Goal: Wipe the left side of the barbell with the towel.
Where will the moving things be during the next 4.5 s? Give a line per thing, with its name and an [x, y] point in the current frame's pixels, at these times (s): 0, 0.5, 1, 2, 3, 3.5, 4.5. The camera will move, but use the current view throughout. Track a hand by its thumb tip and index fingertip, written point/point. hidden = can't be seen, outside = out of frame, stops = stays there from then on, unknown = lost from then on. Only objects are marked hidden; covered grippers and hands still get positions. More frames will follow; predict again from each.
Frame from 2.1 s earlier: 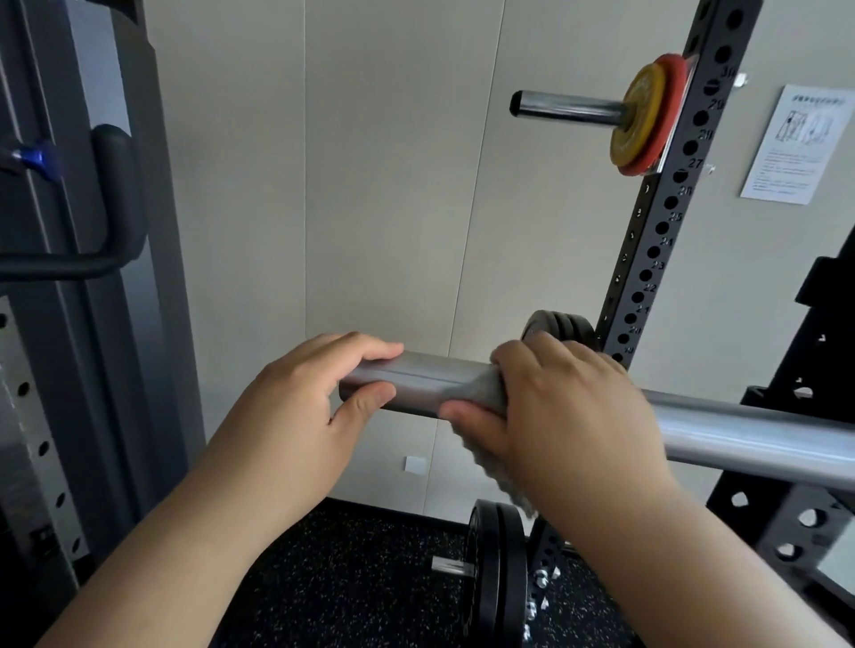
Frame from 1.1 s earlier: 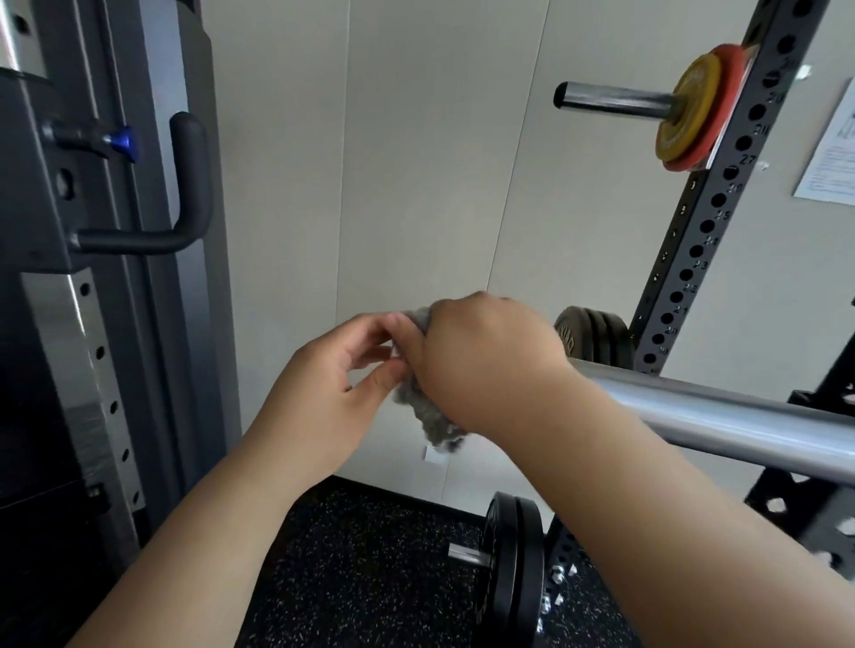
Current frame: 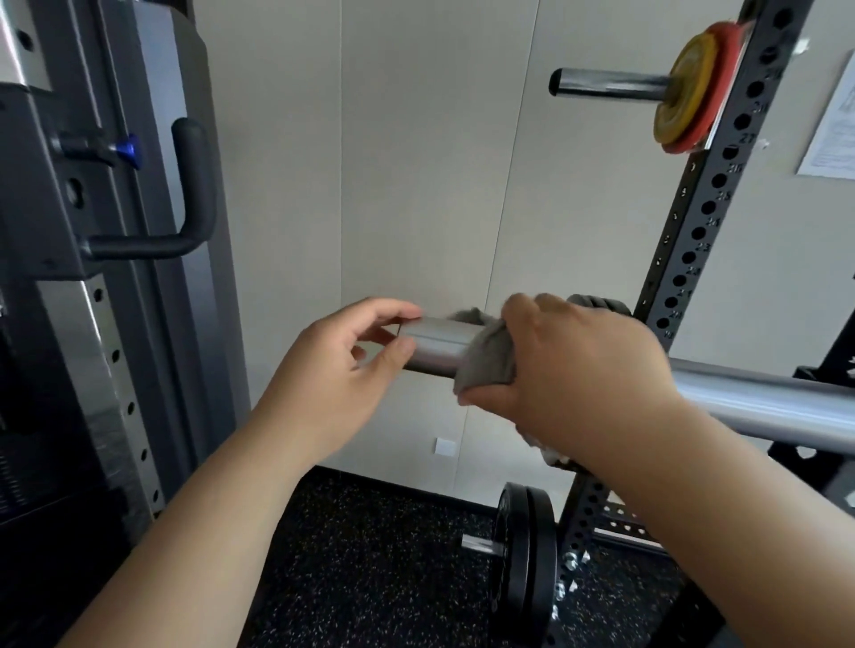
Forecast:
gray towel: [489, 358] [500, 368] [555, 375] [594, 386] [648, 404] [753, 431] outside
left hand: [407, 337]/[421, 310] [414, 356]/[421, 320] [422, 352]/[435, 315] [427, 328]/[433, 322] [589, 381]/[567, 332] [732, 402]/[685, 365] [824, 382]/[759, 403]
right hand: [445, 387]/[506, 327] [473, 377]/[509, 324] [520, 393]/[562, 342] [563, 410]/[621, 368] [619, 369]/[658, 365] [741, 398]/[763, 377] outside

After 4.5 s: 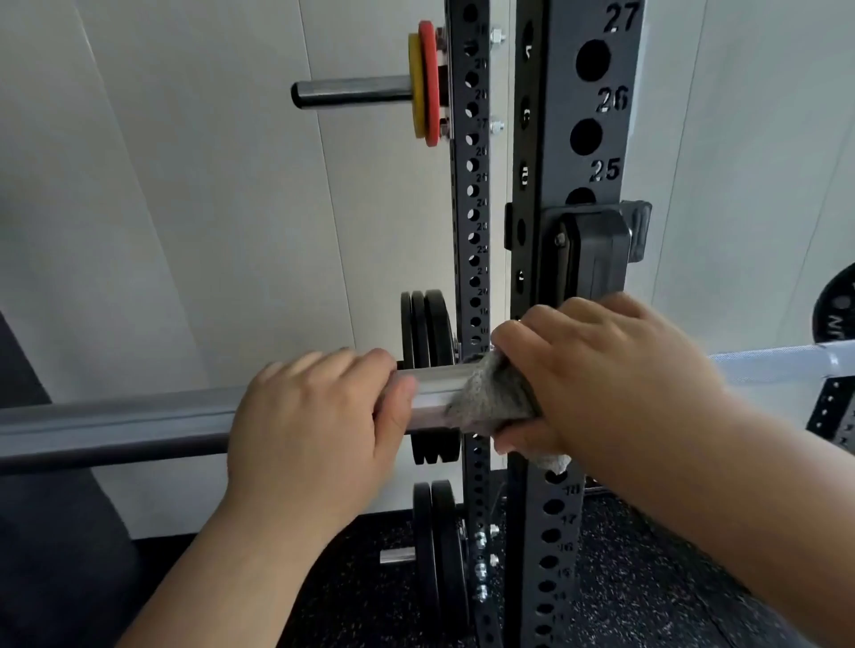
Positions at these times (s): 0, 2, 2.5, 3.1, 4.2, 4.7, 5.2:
gray towel: [497, 398] hidden hidden hidden hidden hidden [853, 383]

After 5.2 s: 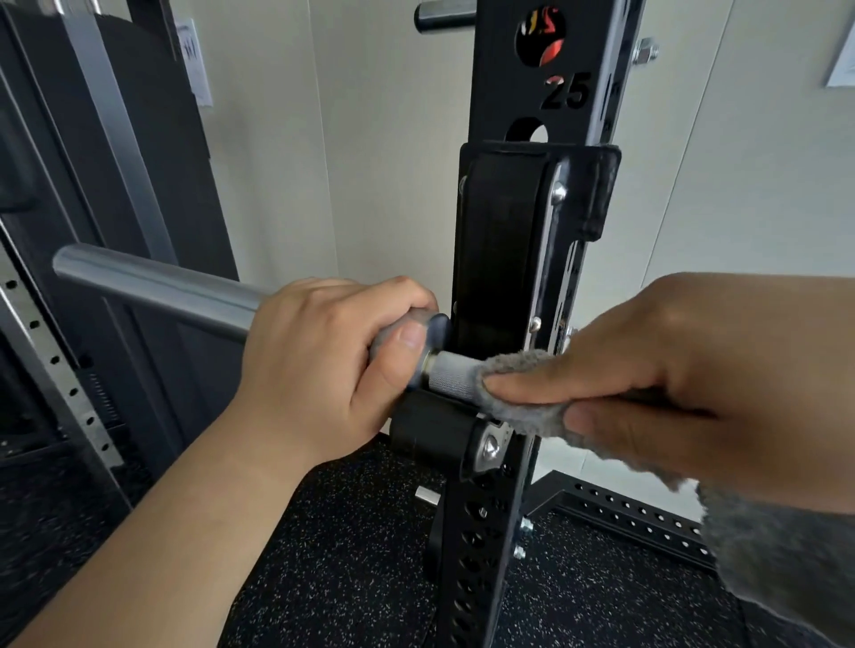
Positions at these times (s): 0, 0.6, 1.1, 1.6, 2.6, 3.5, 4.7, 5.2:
gray towel: [768, 534] [809, 576] [766, 580] [736, 582] [682, 525] [679, 496] hidden hidden
left hand: [417, 304]/[427, 325] [428, 311]/[430, 323] [416, 307]/[424, 324] [378, 287]/[402, 309] [377, 282]/[397, 315] [373, 290]/[394, 312] [369, 287]/[390, 315] [372, 283]/[390, 314]
right hand: [534, 412]/[448, 398] [515, 422]/[416, 331] unknown

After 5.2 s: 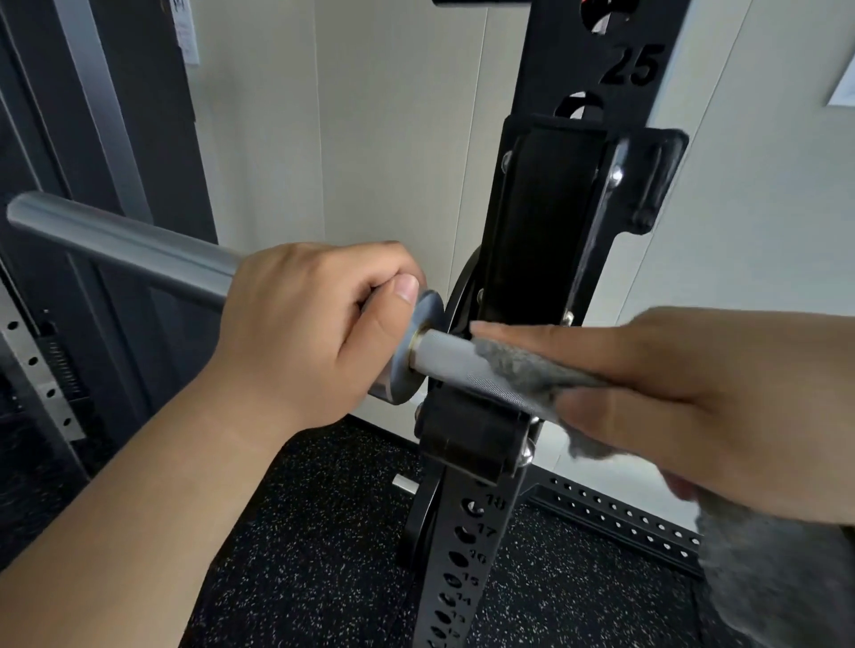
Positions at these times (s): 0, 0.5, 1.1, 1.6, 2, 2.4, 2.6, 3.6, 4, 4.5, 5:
gray towel: hidden outside [686, 477] [737, 386] [677, 359] [661, 364] outside [645, 427] outside outside outside
left hand: [398, 263]/[408, 300] [401, 264]/[407, 296] [404, 266]/[406, 289] [406, 265]/[396, 289] [410, 268]/[389, 287] [409, 268]/[396, 289] [407, 271]/[396, 296] [469, 288]/[449, 322] [466, 278]/[435, 349] [459, 268]/[450, 342] [478, 261]/[445, 338]

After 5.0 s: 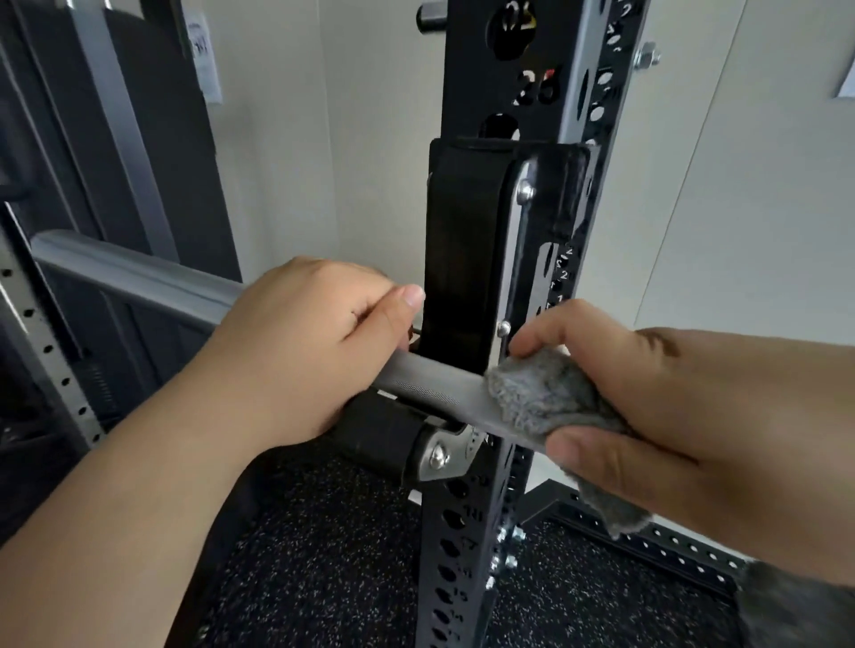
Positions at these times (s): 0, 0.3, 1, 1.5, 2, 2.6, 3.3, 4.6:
gray towel: [801, 584] [817, 582] [849, 577] outside outside outside outside outside
left hand: [404, 275]/[390, 348] [431, 300]/[394, 357] [437, 322]/[409, 387] [437, 373]/[433, 359] [420, 385]/[429, 350] [410, 380]/[429, 365] [413, 391]/[426, 365] [419, 389]/[436, 366]

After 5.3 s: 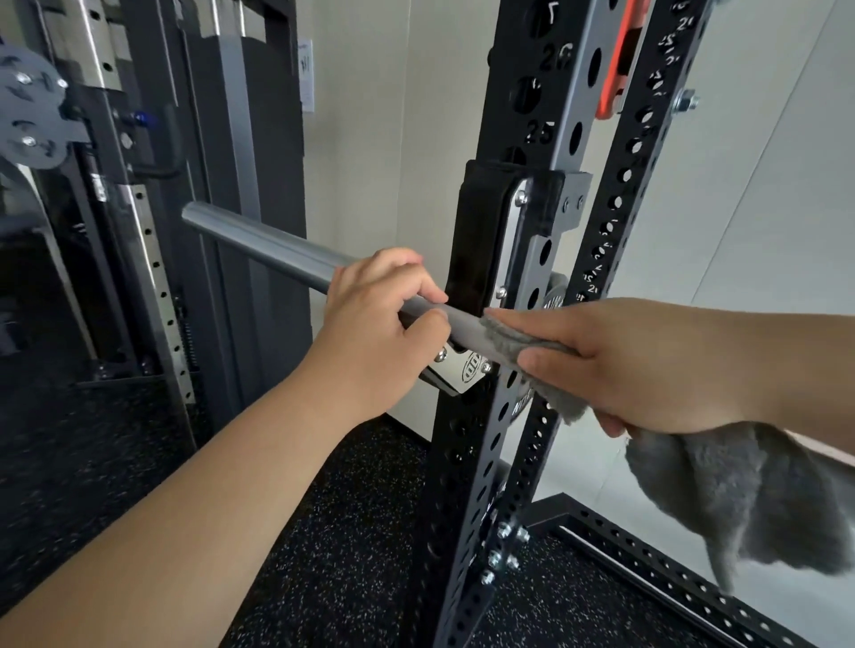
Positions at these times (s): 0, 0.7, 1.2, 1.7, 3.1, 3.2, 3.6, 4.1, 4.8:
gray towel: [715, 468] [764, 507] [726, 492] [718, 487] outside outside outside outside outside
left hand: [432, 310]/[446, 310] [429, 312]/[448, 312] [426, 308]/[447, 311] [509, 324]/[513, 341] [514, 326]/[506, 340] [518, 326]/[510, 341] [511, 326]/[511, 336] [605, 300]/[559, 345] [601, 317]/[579, 364]
right hand: [509, 351]/[460, 305] [549, 352]/[525, 361] [525, 330]/[535, 370] [537, 365]/[568, 407] [644, 402]/[646, 431] [603, 363]/[626, 408] [605, 373]/[614, 398] [642, 399]/[606, 396] [653, 409]/[629, 424]

